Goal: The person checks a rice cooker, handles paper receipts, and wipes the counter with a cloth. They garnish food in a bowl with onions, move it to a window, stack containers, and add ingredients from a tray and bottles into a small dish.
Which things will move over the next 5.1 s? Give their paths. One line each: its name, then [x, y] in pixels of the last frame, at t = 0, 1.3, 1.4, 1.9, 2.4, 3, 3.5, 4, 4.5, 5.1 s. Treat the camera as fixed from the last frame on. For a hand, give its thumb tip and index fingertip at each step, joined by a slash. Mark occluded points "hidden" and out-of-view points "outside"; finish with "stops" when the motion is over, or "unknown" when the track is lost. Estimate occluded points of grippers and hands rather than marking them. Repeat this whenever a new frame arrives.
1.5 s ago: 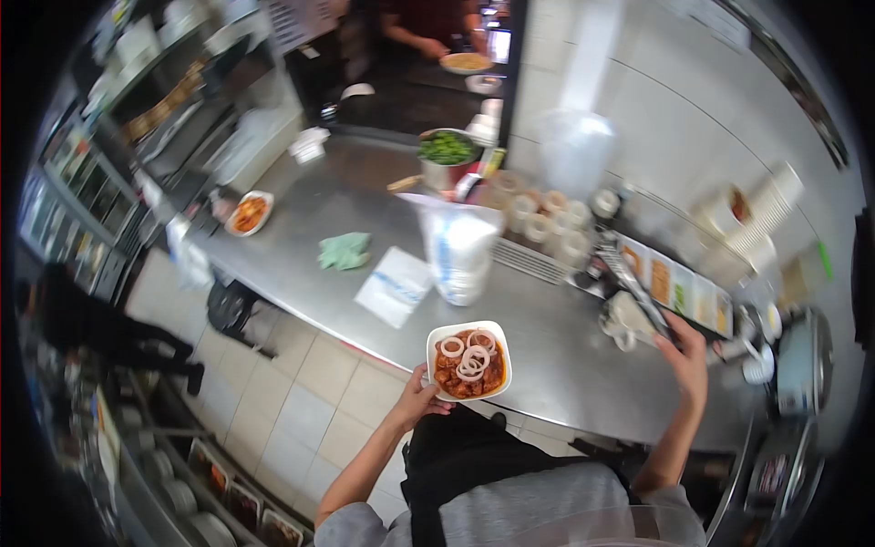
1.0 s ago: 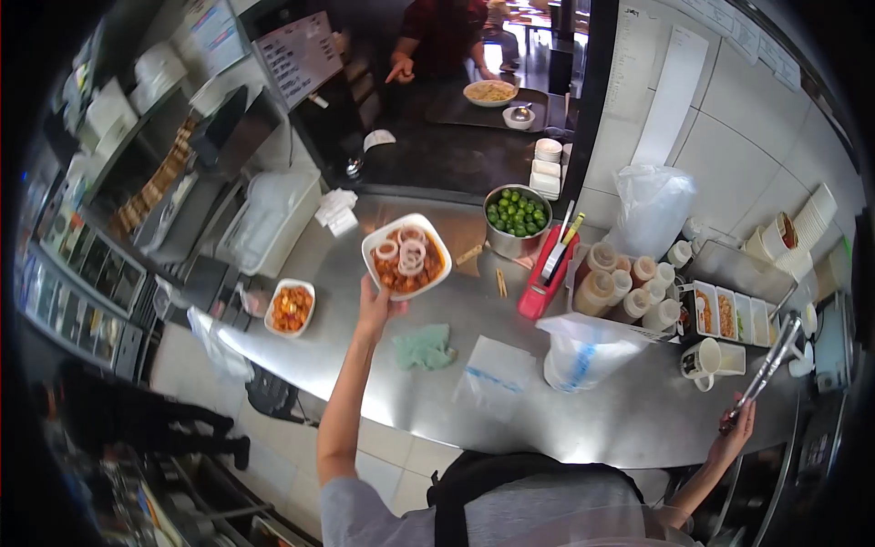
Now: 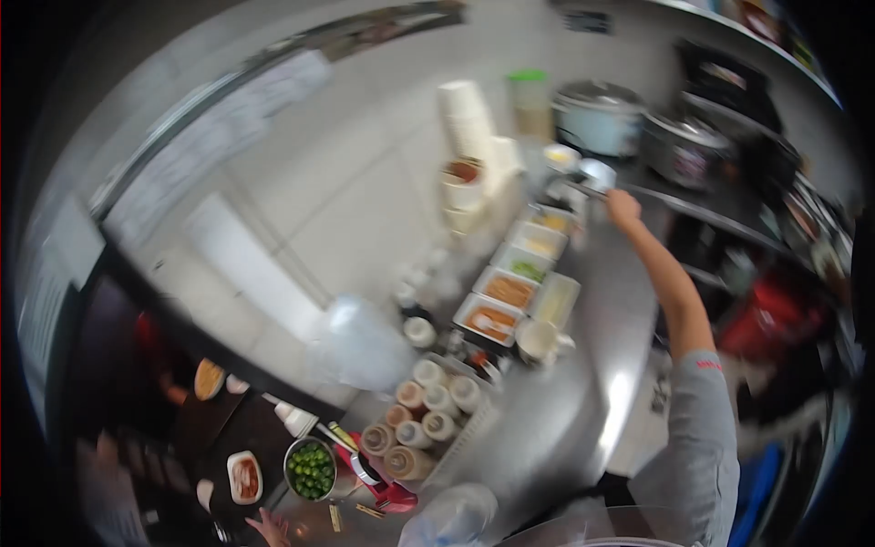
white bowl of orange stir-fry: hidden outside outside outside outside [556, 444] [537, 398] [533, 401] [544, 463] outside
small white spoon: [492, 324] [492, 324] [492, 324] [492, 324] [492, 324] [497, 321] [502, 319] [538, 379] [500, 321] hidden
left hand: [257, 509]/[252, 516] outside outside outside unknown
right hand: [608, 200]/[609, 198] [617, 163]/[623, 148] [628, 165]/[634, 149] [560, 191]/[561, 168] unknown

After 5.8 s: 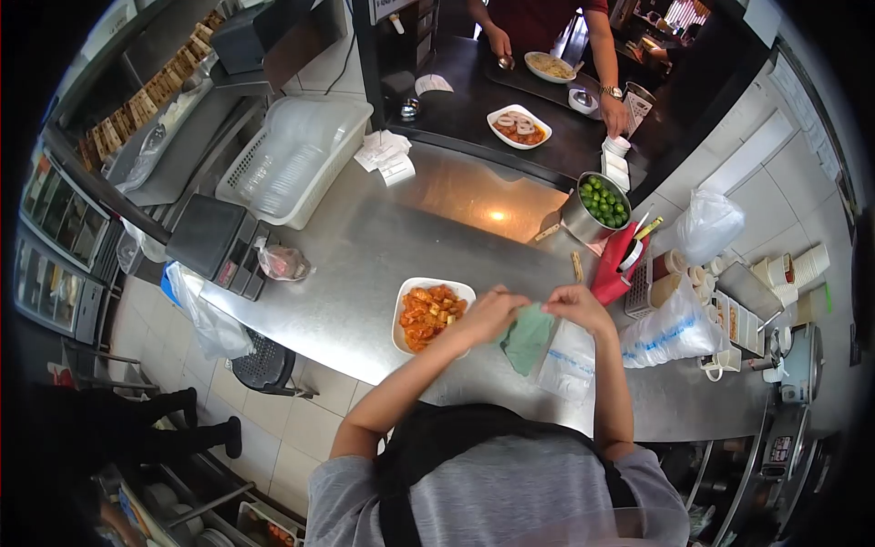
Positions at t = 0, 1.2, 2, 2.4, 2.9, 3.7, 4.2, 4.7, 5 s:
white bowl of orange stir-fry: [432, 316] [452, 297] [463, 271] [465, 228] [478, 125] [537, 66] stops
green cloth: [526, 336] [479, 361] [455, 360] [479, 347] [497, 310] [493, 326] stops
paper receipt: hidden hidden hidden hidden [808, 113] [808, 113] [799, 106] [804, 112] [719, 106]
left hand: [508, 315]/[518, 297] [435, 333]/[432, 327] [437, 317]/[430, 310] [428, 268]/[420, 263] [457, 139]/[458, 141] [494, 329]/[508, 306] [526, 299]/[538, 278] [544, 309]/[554, 283] [664, 264]/[673, 217]
right hand: [542, 302]/[544, 304] [499, 320]/[485, 312] [459, 333]/[453, 313] [495, 318]/[495, 302] [510, 303]/[516, 287] [792, 145]/[792, 136] [787, 126]/[790, 112] [790, 109]/[790, 112] [728, 143]/[729, 137]

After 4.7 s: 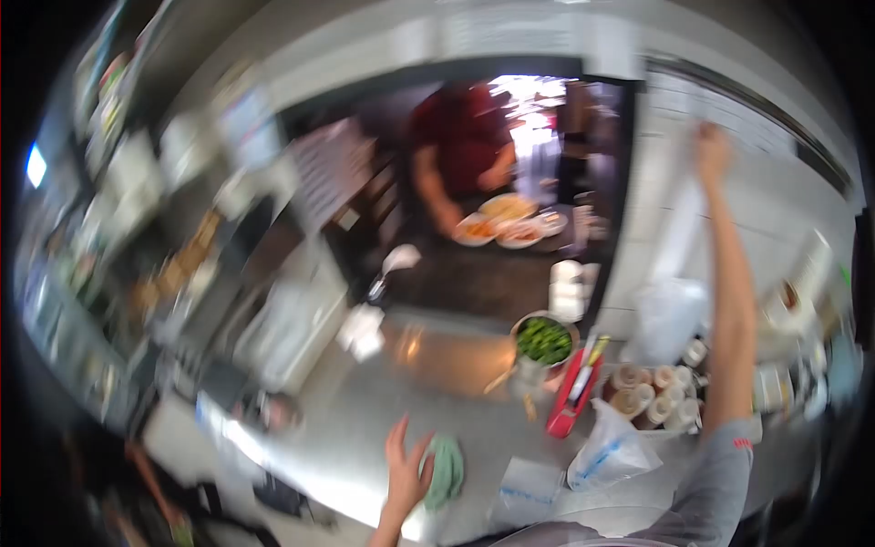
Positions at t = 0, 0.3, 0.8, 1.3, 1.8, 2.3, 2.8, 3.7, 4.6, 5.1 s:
paper receipt: [714, 116] [560, 216] [331, 307] [361, 319] [358, 331] stops
small white sauce dish: [567, 272] [567, 272] [567, 272] [567, 272] [567, 272] [567, 271] [568, 273] [509, 340] [544, 343] [541, 344]
squeeze bottle of brown sauce: [630, 401] [630, 401] [630, 401] [630, 401] [630, 401] [630, 401] [620, 408] [646, 314] [617, 317] [591, 344]
left hand: [433, 455]/[434, 435] [490, 414]/[483, 372] [341, 318]/[344, 305] [360, 323]/[357, 314] [428, 314]/[424, 299] [565, 283]/[571, 273] [570, 272]/[565, 271] [506, 340]/[512, 335] [547, 362]/[537, 309] [544, 361]/[532, 310]
right hand: [699, 128]/[703, 131] [588, 248]/[590, 240] [437, 403]/[402, 364] [513, 479]/[517, 416] [675, 393]/[678, 362] [636, 408]/[641, 375] [620, 424]/[633, 389] [631, 347]/[648, 300] [593, 325]/[589, 315] [597, 367]/[596, 331]

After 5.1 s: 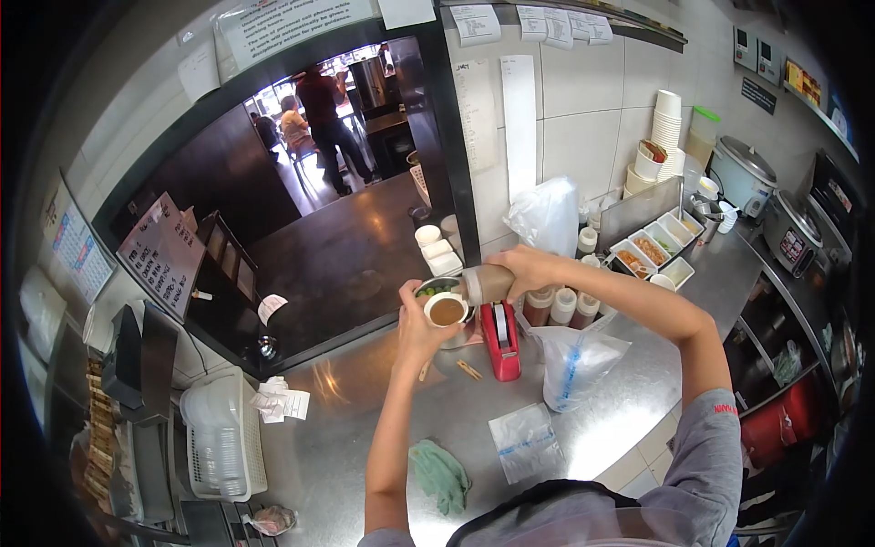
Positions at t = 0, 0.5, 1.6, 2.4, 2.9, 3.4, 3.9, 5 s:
green cloth: [440, 475] [440, 475] [440, 475] [426, 484] [457, 471] outside [405, 513] hidden
small white sauce dish: [446, 310] [386, 282] [392, 279] [392, 279] [392, 279] [392, 279] hidden hidden
squeeze bottle of brown sauce: [492, 283] [541, 288] [562, 316] [562, 316] [562, 316] hidden hidden hidden
left hand: [459, 324]/[419, 284] [399, 290]/[368, 272] [435, 503]/[424, 493] [437, 485]/[396, 487] [421, 537]/[373, 543] outside outside unknown
right hand: [511, 300]/[491, 269] [537, 308]/[527, 271] [635, 290]/[631, 276] [444, 492]/[437, 485] [436, 441]/[430, 416] outside [444, 531]/[419, 518] unknown

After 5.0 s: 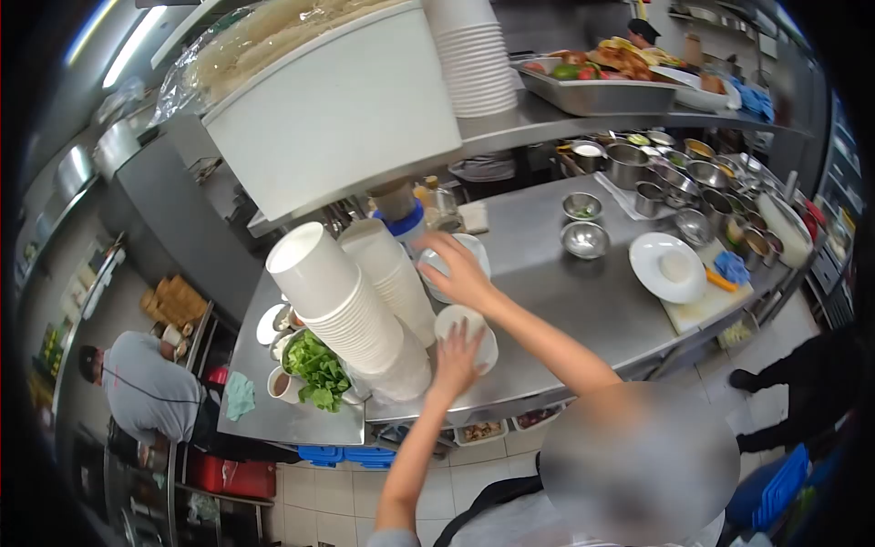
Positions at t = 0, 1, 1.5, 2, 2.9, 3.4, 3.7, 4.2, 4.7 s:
white paper bowl: hidden [369, 248] [371, 230] [528, 282] hidden hidden hidden hidden hidden
white paper bowl: hidden hidden hidden [376, 257] [373, 231] [534, 287] hidden hidden hidden
white paper bowl: hidden hidden hidden hidden hidden [376, 257] [376, 257] [384, 233] [515, 255]
left hand: [483, 363]/[482, 331] [538, 321]/[537, 309] [473, 306]/[450, 289] [526, 311]/[533, 302] [426, 284]/[403, 276] [517, 298]/[524, 288] [529, 314]/[535, 300] [440, 289]/[409, 281] [517, 287]/[514, 274]
right hand: [423, 267]/[419, 243] [436, 247]/[446, 216] [365, 226]/[380, 202] [565, 190]/[565, 190] [382, 232]/[386, 217] [527, 192]/[534, 184] [386, 270]/[382, 222] [372, 227]/[384, 211] [369, 258]/[369, 223]

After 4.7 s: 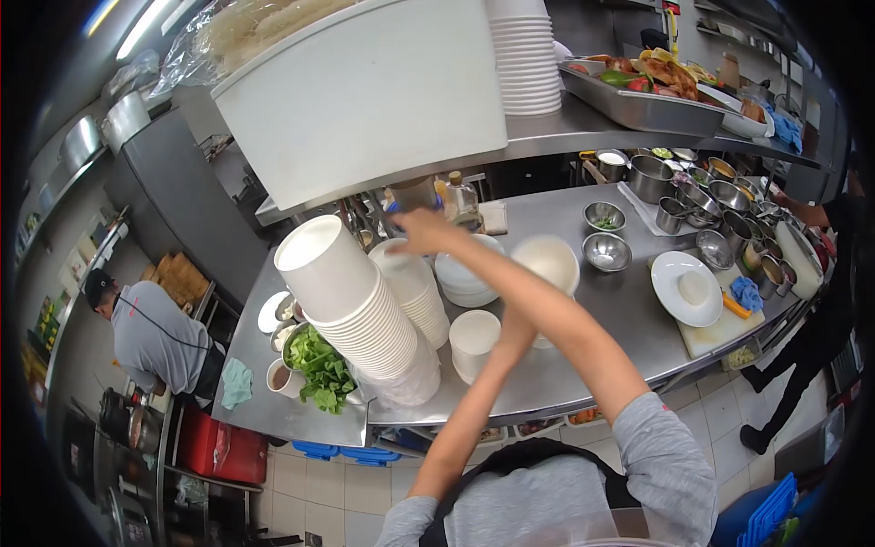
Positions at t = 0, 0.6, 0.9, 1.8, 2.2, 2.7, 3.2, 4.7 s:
stack of white paper bowls: [547, 315] [547, 315] [547, 315] outside outside hidden hidden hidden
white paper bowl: [398, 264] [413, 221] [494, 234] hidden hidden hidden hidden hidden
left hand: [544, 301]/[541, 287] [523, 310]/[496, 292] [518, 269]/[511, 256] [410, 527]/[404, 520] outside unknown
right hand: [388, 258]/[390, 218] [411, 207]/[415, 201] [553, 214]/[529, 213] [502, 399]/[497, 391] outside unknown

